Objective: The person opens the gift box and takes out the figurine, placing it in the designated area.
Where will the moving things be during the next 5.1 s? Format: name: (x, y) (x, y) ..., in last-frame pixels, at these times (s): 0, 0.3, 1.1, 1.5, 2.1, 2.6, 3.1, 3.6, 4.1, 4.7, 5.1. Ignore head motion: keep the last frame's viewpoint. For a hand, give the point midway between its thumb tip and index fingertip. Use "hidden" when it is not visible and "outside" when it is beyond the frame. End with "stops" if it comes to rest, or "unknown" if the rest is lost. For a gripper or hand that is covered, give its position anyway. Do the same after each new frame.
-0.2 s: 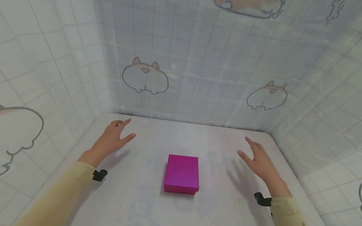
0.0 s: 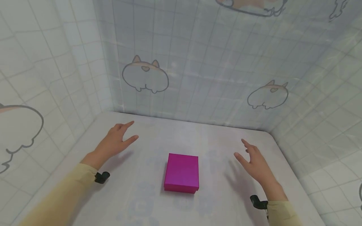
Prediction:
magenta gift box lid: (182, 171) (182, 171) (182, 171) (182, 171) (182, 171) (181, 170) (181, 170) (181, 168) (179, 158) (160, 147) (146, 142)
left hand: (128, 130) (132, 134) (147, 145) (156, 152) (162, 162) (163, 165) (164, 165) (164, 162) (160, 152) (141, 145) (129, 147)
right hand: (236, 148) (229, 152) (211, 159) (201, 162) (191, 170) (189, 170) (189, 169) (190, 166) (187, 158) (169, 149) (153, 150)

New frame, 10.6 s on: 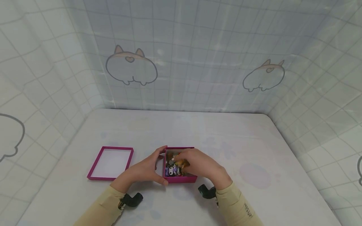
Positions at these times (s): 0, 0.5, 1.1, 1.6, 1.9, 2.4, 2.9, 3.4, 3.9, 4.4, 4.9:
small tan figurine: (180, 163) (182, 157) (187, 152) (198, 149) (207, 147) (213, 142) stops
right hand: (173, 168) (174, 161) (179, 155) (190, 152) (200, 149) (207, 143) (207, 140) (206, 141) (208, 140) (208, 135) (192, 144)

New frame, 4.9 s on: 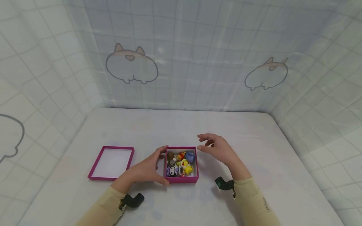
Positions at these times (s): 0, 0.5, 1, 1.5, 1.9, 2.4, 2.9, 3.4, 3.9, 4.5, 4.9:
blue Eeyore figurine: (190, 157) (190, 157) (190, 158) (190, 157) (182, 160) (178, 160) (178, 161) (183, 157) (184, 155) (187, 150) (199, 145)
right hand: (193, 143) (183, 155) (181, 161) (181, 160) (172, 163) (171, 163) (171, 163) (173, 159) (175, 157) (179, 152) (190, 147)

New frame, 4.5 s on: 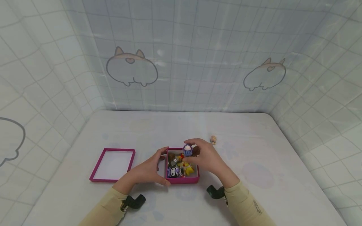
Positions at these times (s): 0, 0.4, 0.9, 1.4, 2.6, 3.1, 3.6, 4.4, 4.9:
blue Eeyore figurine: (188, 150) (199, 146) (215, 139) (227, 137) stops
right hand: (179, 153) (191, 148) (208, 141) (220, 137) (220, 139) (221, 139) (223, 139) (214, 133) (193, 144)

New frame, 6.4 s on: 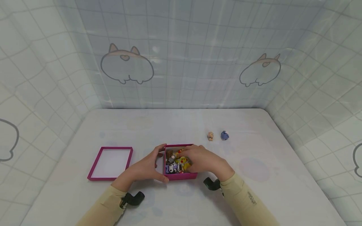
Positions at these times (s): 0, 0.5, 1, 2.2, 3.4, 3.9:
yellow Pikachu figurine: (185, 163) (185, 164) (183, 162) (181, 152) (186, 145) (193, 142)
right hand: (177, 165) (178, 167) (177, 165) (172, 157) (177, 148) (185, 145)

